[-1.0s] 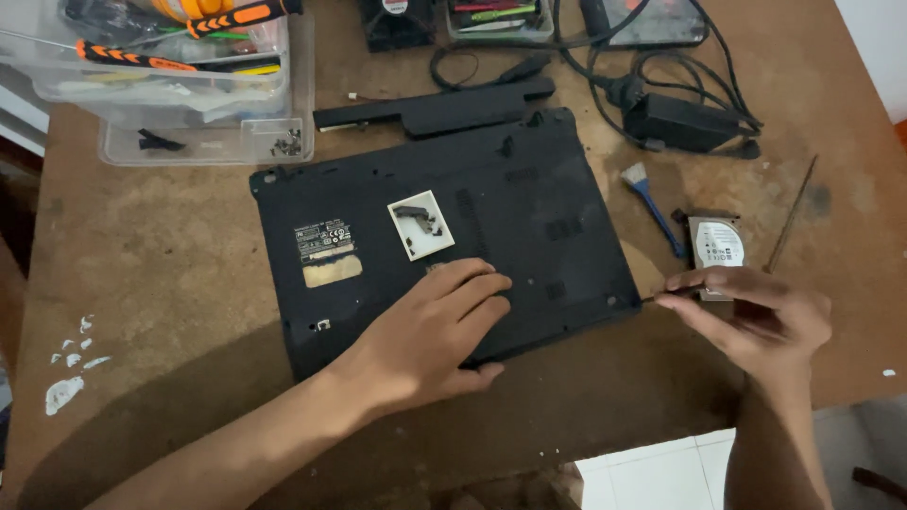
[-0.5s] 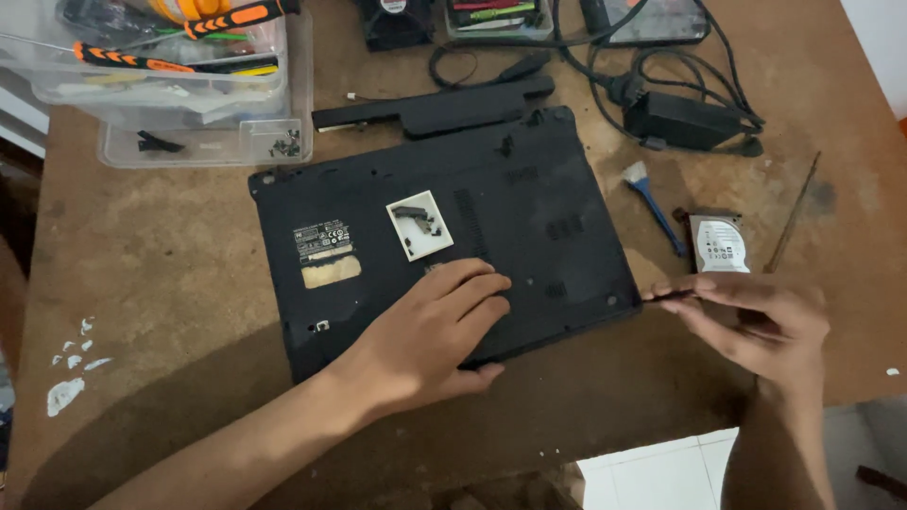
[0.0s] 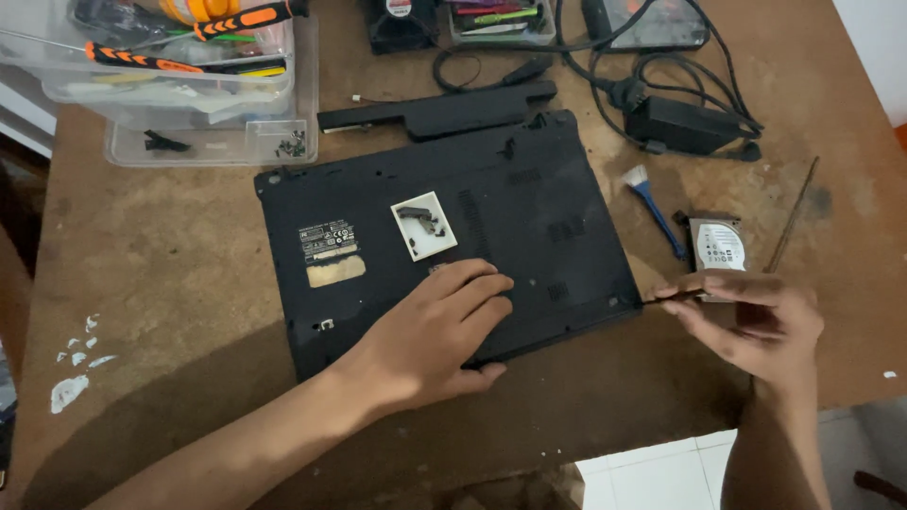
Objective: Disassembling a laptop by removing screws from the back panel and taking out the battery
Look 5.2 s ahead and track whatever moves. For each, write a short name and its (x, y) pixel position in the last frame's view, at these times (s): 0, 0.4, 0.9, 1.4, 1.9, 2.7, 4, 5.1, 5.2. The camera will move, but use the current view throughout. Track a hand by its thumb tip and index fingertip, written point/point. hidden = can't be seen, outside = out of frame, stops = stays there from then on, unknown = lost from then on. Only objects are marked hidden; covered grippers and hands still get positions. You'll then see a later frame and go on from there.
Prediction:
slim black precision screwdriver: (686, 295) (688, 292) (589, 235) (481, 174) (455, 189) (459, 190) (459, 193) (464, 189) (469, 191)
left hand: (503, 368)/(508, 306) (504, 367)/(507, 306) (502, 318)/(479, 294) (438, 268)/(422, 196) (440, 271)/(420, 193) (440, 271)/(420, 192) (438, 270)/(417, 192) (426, 260)/(402, 230) (419, 254)/(407, 234)
right hand: (668, 320)/(705, 287) (657, 313)/(712, 278) (681, 181)/(746, 153) (477, 184)/(513, 138) (451, 202)/(477, 155) (454, 202)/(482, 155) (453, 203)/(481, 156) (458, 198)/(490, 155) (462, 199)/(499, 144)

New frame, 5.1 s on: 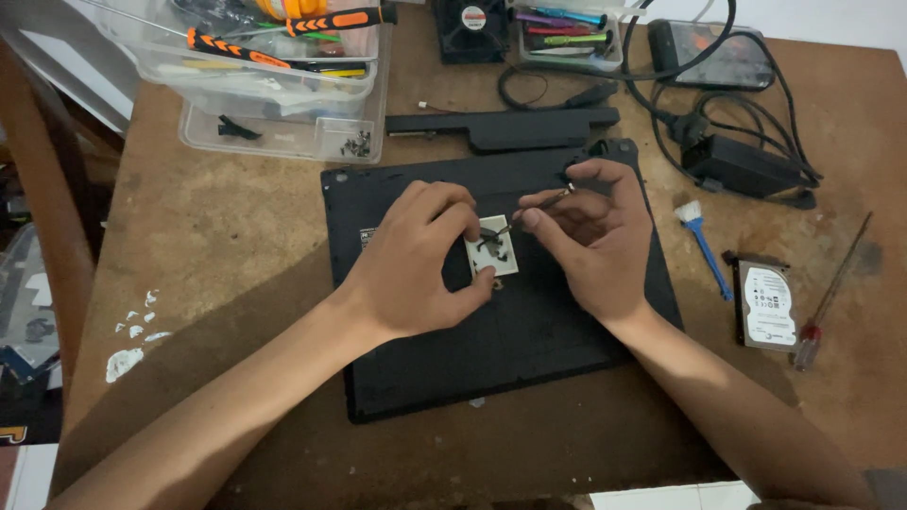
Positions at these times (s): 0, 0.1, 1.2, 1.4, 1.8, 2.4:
slim black precision screwdriver: (536, 208) (538, 210) (612, 167) (650, 141) (707, 143) (701, 150)
small white square screw tray: (490, 246) (491, 247) (492, 245) (490, 247) (492, 245) (454, 246)
left hand: (491, 273)/(472, 242) (484, 267)/(475, 245) (485, 258)/(481, 246) (490, 261)/(472, 253) (445, 273)/(475, 259) (455, 232)/(440, 267)
right hand: (529, 216)/(567, 177) (530, 217)/(574, 167) (604, 166)/(655, 126) (647, 133)/(702, 115) (719, 132)/(783, 118) (703, 141)/(760, 130)

